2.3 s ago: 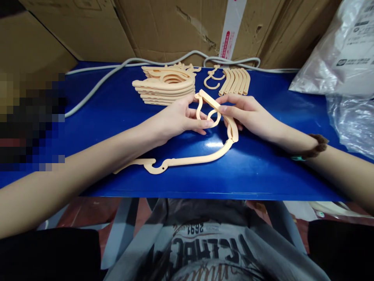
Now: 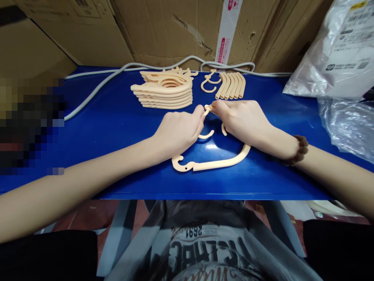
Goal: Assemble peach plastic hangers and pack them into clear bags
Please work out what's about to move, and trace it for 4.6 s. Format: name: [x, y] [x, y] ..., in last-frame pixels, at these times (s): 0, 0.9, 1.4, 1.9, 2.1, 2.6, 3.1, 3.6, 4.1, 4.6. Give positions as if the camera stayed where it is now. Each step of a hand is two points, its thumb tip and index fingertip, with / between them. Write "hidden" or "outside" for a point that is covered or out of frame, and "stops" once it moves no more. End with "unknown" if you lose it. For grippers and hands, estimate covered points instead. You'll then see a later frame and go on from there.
peach folding plastic hanger: [241, 155] [244, 155] [245, 156] [248, 157] [251, 156] [250, 154] [251, 154] [253, 151] [251, 152] [247, 149]
peach plastic hanger hook: [203, 130] [205, 96] [205, 81] stops
peach notched hanger extension arm: hidden hidden hidden [190, 71] [199, 46] [218, 99] [195, 116] [202, 158] [213, 145] [209, 149]
right hand: [217, 112]/[215, 112] [216, 112]/[218, 114] [216, 112]/[217, 114] [223, 122]/[215, 113] [223, 122]/[211, 110] [221, 119]/[215, 112] [221, 118]/[215, 113] [227, 111]/[221, 103] [229, 108]/[226, 103] [229, 107]/[228, 106]

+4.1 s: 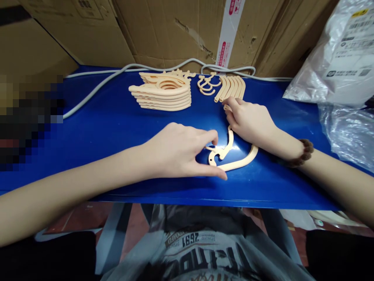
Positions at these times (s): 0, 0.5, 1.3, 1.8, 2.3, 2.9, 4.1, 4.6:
peach folding plastic hanger: [248, 156] [244, 153] [233, 149] [232, 149] [209, 147] [193, 141] [185, 140] [184, 138]
peach notched hanger extension arm: [209, 148] [205, 152] [198, 136] [198, 126] [197, 110] [198, 94] [209, 132] [213, 141]
left hand: [220, 169]/[209, 147] [211, 161]/[220, 148] [203, 140]/[213, 129] [203, 135]/[203, 118] [205, 117]/[201, 110] [210, 94]/[227, 88] [193, 126]/[195, 125] [183, 114]/[187, 120]
right hand: [228, 111]/[225, 106] [227, 110]/[227, 109] [219, 118]/[213, 114] [221, 119]/[206, 120] [226, 132]/[223, 129] [209, 120]/[215, 127] [208, 143]/[218, 137] [199, 151]/[208, 146]

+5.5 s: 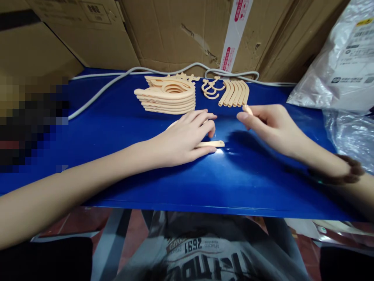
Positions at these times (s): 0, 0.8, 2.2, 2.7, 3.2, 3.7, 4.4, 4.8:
peach folding plastic hanger: [203, 143] [216, 138] [220, 131] [221, 135] [220, 133] [220, 135] [220, 138] [216, 147]
peach notched hanger extension arm: [250, 112] [238, 132] [244, 129] [238, 133] [239, 131] [237, 134] [243, 140] [247, 149]
left hand: [216, 149]/[209, 141] [226, 144]/[220, 139] [223, 138]/[217, 141] [224, 141]/[217, 144] [223, 140]/[217, 143] [223, 140]/[217, 144] [223, 142]/[214, 148] [224, 151]/[213, 151]
right hand: [232, 110]/[252, 128] [228, 134]/[232, 137] [226, 133]/[237, 140] [229, 137]/[234, 143] [228, 135]/[232, 141] [230, 139]/[235, 143] [231, 140]/[234, 144] [228, 156]/[244, 151]

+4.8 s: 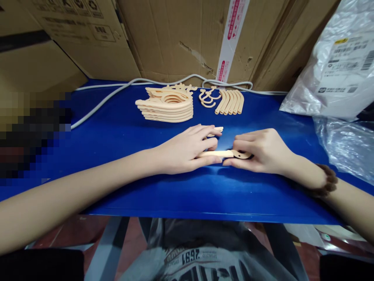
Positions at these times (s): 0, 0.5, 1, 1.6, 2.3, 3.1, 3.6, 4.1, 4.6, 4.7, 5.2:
peach folding plastic hanger: [213, 153] [209, 165] [210, 155] [208, 158] [208, 150] [217, 147] [217, 142] [221, 135] [172, 84] [168, 87] [168, 95]
peach notched hanger extension arm: [242, 155] [242, 170] [229, 145] [218, 156] [217, 152] [206, 143] [206, 148] [205, 142] [159, 90] [155, 91] hidden
left hand: [219, 157]/[210, 157] [209, 143]/[213, 144] [211, 138]/[215, 137] [210, 139]/[215, 133] [215, 147]/[216, 136] [201, 147]/[220, 127] [215, 156]/[222, 123] [214, 153]/[224, 118] [175, 103]/[170, 62] [169, 105]/[166, 63] [164, 107]/[167, 68]
right hand: [223, 162]/[239, 157] [222, 188]/[231, 168] [224, 166]/[228, 145] [222, 173]/[217, 155] [228, 153]/[222, 153] [222, 166]/[214, 135] [226, 140]/[227, 132] [231, 130]/[242, 143] [225, 151]/[219, 135] stops

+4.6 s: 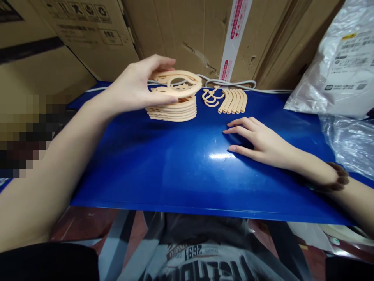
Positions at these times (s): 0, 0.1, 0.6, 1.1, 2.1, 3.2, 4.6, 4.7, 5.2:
peach folding plastic hanger: [176, 84] [172, 87] [172, 96] [173, 96] [170, 95] stops
left hand: [180, 103]/[175, 63] [174, 105]/[171, 64] [169, 107]/[172, 69] [167, 108]/[175, 72] [153, 114]/[162, 84] [156, 107]/[160, 87] [155, 116]/[157, 72] [155, 115]/[157, 72] [168, 107]/[157, 31]

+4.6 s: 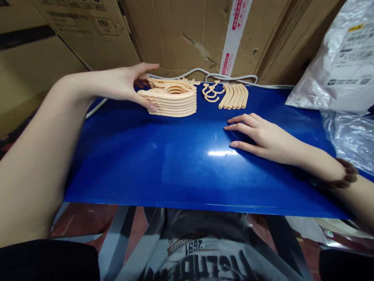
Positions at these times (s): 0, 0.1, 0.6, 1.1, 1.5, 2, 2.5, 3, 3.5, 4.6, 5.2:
pair of curved peach plastic bars: [243, 95] [243, 95] [243, 95] [243, 95] [243, 94] [251, 103] [231, 140] [220, 137] [216, 133] stops
left hand: [154, 111]/[155, 65] [154, 111]/[155, 65] [168, 101]/[155, 19] [214, 145]/[222, 132] [215, 146]/[222, 132] [214, 145]/[221, 132] [213, 142]/[227, 126] [205, 136]/[204, 135] [201, 131]/[199, 128] [207, 132]/[205, 124] [204, 131]/[202, 125]
right hand: [230, 145]/[222, 131] [230, 145]/[222, 131] [230, 146]/[222, 131] [234, 134]/[228, 126] [237, 122]/[235, 104] [242, 120]/[243, 118] [236, 163]/[236, 161] [231, 143]/[224, 137] [232, 138]/[225, 133] stops

